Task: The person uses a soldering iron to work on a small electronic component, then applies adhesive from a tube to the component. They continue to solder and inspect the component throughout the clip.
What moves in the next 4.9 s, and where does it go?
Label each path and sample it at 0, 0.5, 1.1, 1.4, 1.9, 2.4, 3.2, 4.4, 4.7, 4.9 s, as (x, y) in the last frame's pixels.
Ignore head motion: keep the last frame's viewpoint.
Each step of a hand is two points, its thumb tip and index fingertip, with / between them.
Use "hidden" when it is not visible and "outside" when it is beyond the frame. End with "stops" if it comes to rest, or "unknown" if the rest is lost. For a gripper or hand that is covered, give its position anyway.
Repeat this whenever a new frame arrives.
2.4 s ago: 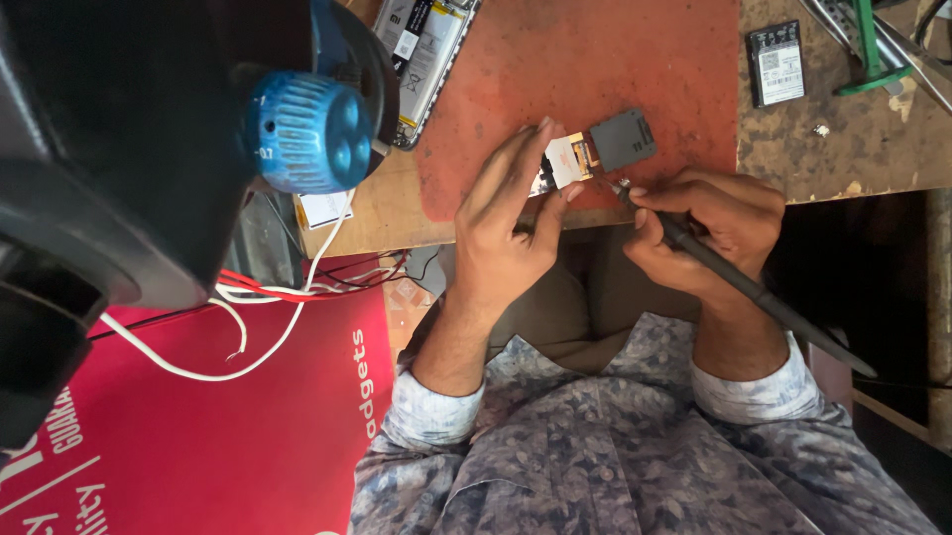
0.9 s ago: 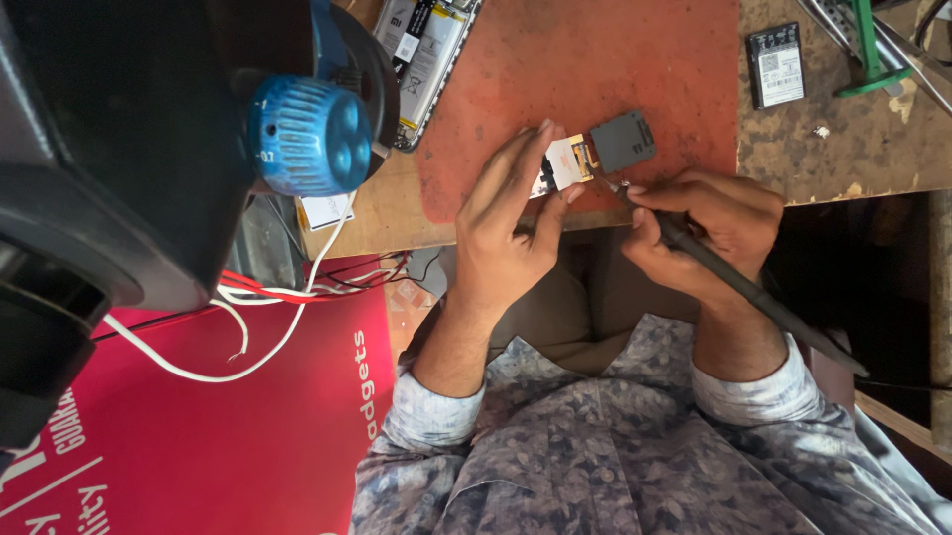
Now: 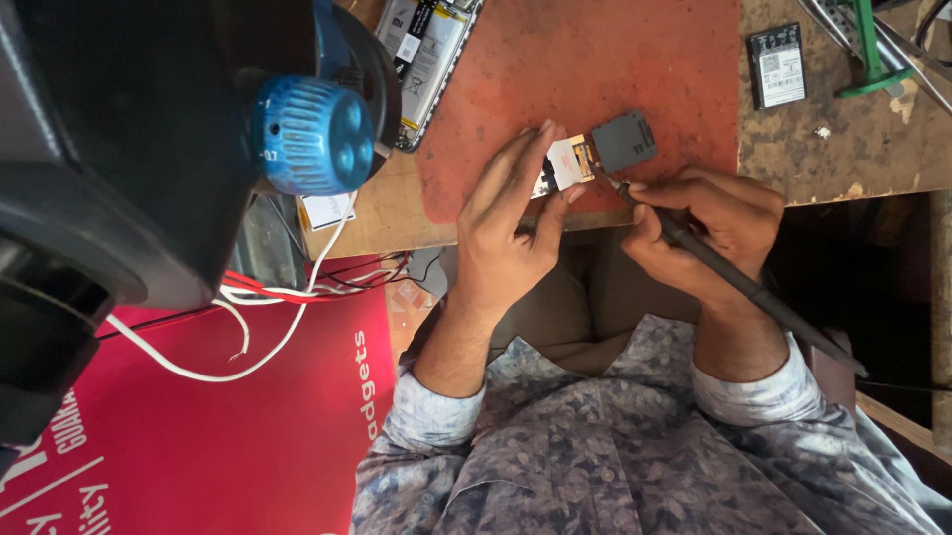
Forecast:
black soldering iron: (720, 265) (720, 265) (716, 262) (713, 260) (711, 258) (708, 260) (708, 257) (775, 258) (930, 284) (857, 278)
phone circuit board with small display and speaker: (580, 158) (581, 159) (580, 159) (579, 160) (578, 161) (577, 163) (579, 159) (612, 150) (627, 140) (628, 138)
left hand: (562, 185)/(547, 125) (563, 187)/(548, 127) (564, 187)/(547, 126) (564, 188)/(547, 128) (562, 188)/(545, 128) (561, 190)/(543, 131) (563, 185)/(545, 127) (587, 172)/(566, 93) (605, 163)/(579, 82) (607, 161)/(588, 83)
right hand: (637, 201)/(646, 188) (636, 202)/(648, 189) (630, 198)/(643, 183) (627, 196)/(641, 178) (628, 197)/(638, 178) (625, 199)/(635, 178) (623, 197)/(632, 173) (740, 198)/(747, 187) (946, 214)/(945, 203) (845, 198)/(854, 188)

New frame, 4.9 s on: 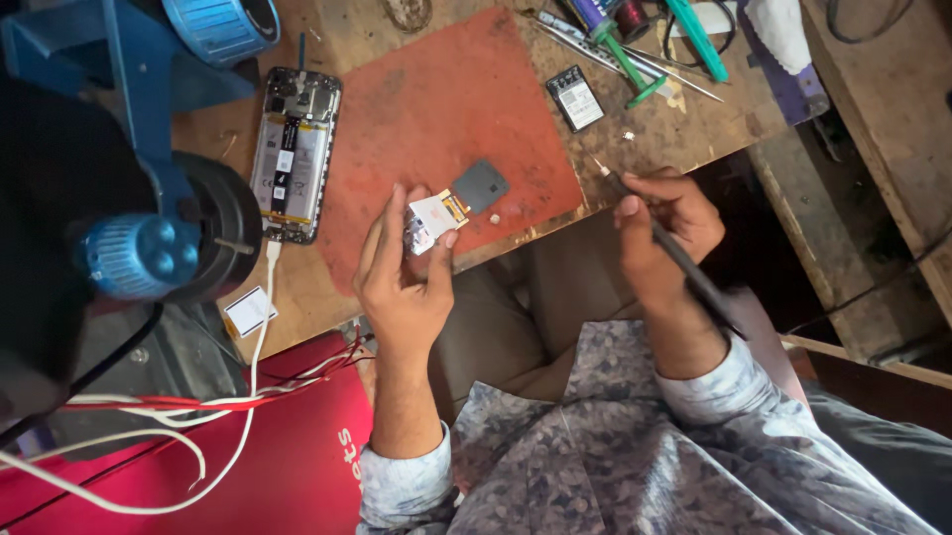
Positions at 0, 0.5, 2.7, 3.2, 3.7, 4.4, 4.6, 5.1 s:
phone circuit board with small display and speaker: (449, 210) (449, 210) (458, 200) (452, 203) (452, 199) (454, 190) stops
left hand: (445, 230)/(399, 185) (442, 231)/(406, 187) (452, 221)/(413, 171) (451, 223)/(399, 172) (452, 218)/(399, 168) (456, 206)/(416, 165) (459, 202)/(420, 162) (459, 201)/(429, 164)

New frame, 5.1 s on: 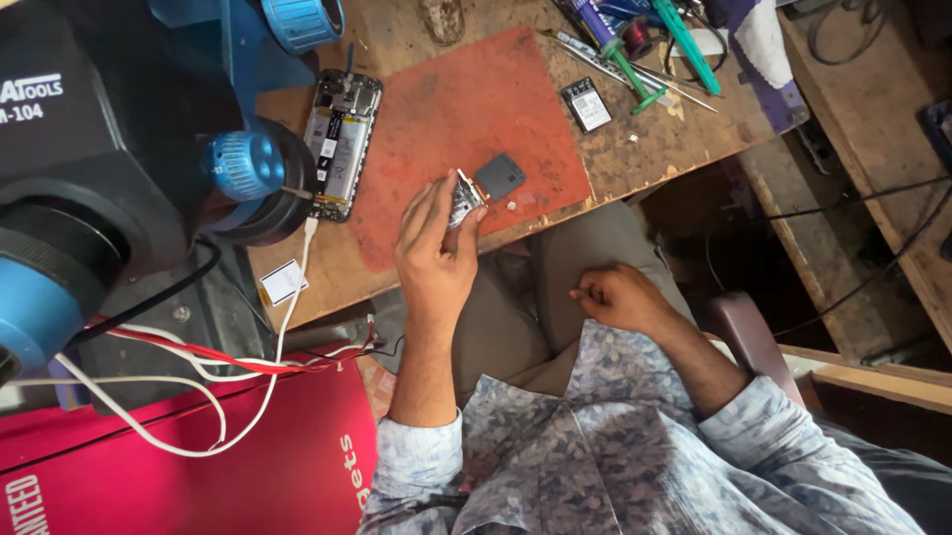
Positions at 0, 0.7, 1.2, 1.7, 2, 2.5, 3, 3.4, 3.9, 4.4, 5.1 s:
phone circuit board with small display and speaker: (474, 192) (469, 194) (477, 196) (472, 196) (452, 203) (490, 263) (516, 297) (519, 294) (513, 289) (517, 286) (530, 288)
black phone battery with white label: (586, 106) (586, 106) (586, 106) (586, 106) (582, 110) (541, 265) (542, 261) (546, 294) (518, 306) (520, 304) (539, 310)
left hand: (477, 205)/(452, 168) (468, 212)/(426, 160) (487, 209)/(466, 170) (480, 220)/(480, 199) (458, 204)/(448, 186) (456, 263)/(480, 249) (488, 305)/(516, 268) (498, 305)/(515, 269) (497, 297)/(510, 264) (499, 294)/(511, 263) (513, 304)/(528, 268)
right hand: (573, 297)/(584, 298) (572, 295)/(585, 297) (570, 306)/(581, 304) (585, 140)/(605, 110) (594, 125)/(609, 117) (562, 247)/(547, 246) (559, 249)/(534, 236) (567, 292)/(544, 251) (557, 342)/(529, 293) (561, 365)/(537, 306) (559, 347)/(559, 290)

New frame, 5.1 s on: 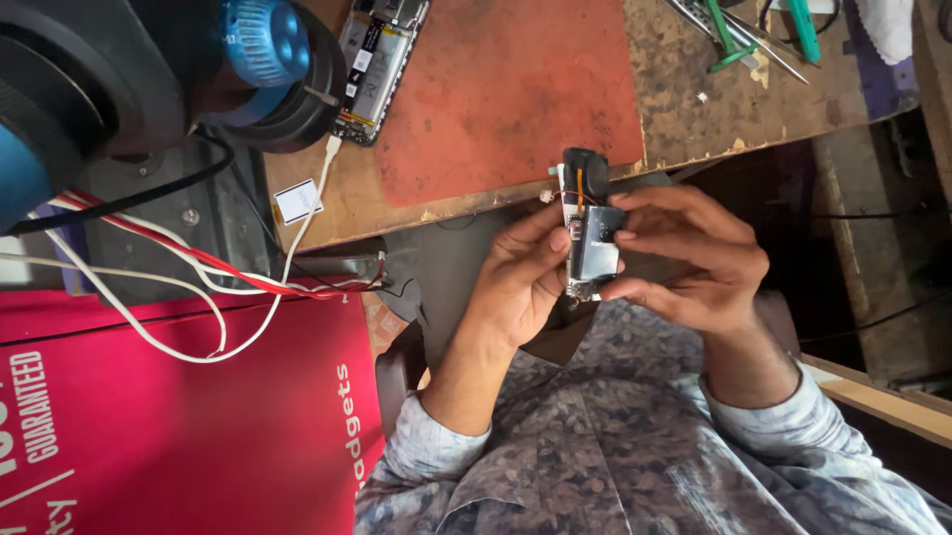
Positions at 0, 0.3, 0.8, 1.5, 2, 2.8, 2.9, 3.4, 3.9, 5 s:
phone circuit board with small display and speaker: (582, 221) (580, 219) (583, 216) (618, 207) (618, 211) (602, 211) (599, 211) (603, 206) (598, 209) (600, 213)
black phone battery with white label: (599, 242) (594, 240) (594, 236) (634, 215) hidden hidden hidden hidden hidden hidden
left hand: (559, 235)/(583, 200) (559, 229)/(583, 195) (564, 223)/(583, 190) (615, 222)/(617, 188) (614, 221)/(604, 171) (608, 224)/(563, 168) (605, 225)/(560, 168) (605, 222)/(568, 192) (602, 225)/(557, 189) (601, 231)/(563, 191)
right hand: (607, 289)/(623, 227) (617, 282)/(617, 230) (611, 303)/(615, 240) (623, 280)/(650, 220) (644, 271)/(634, 238) (672, 232)/(670, 216) (639, 236)/(633, 221) (630, 222)/(625, 221) stops

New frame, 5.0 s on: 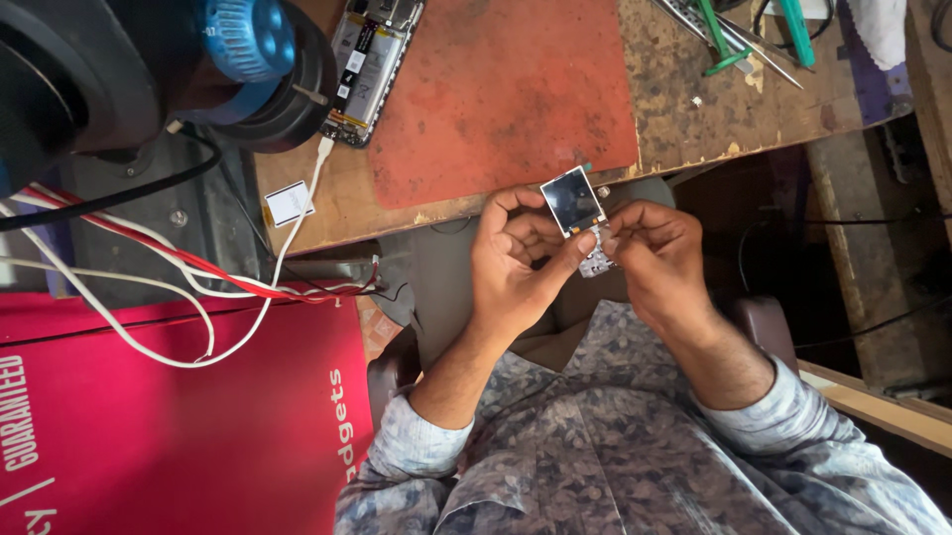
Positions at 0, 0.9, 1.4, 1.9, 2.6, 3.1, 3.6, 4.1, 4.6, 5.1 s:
left hand: (584, 241)/(547, 201) (587, 239)/(569, 211) (586, 240)/(569, 216) stops

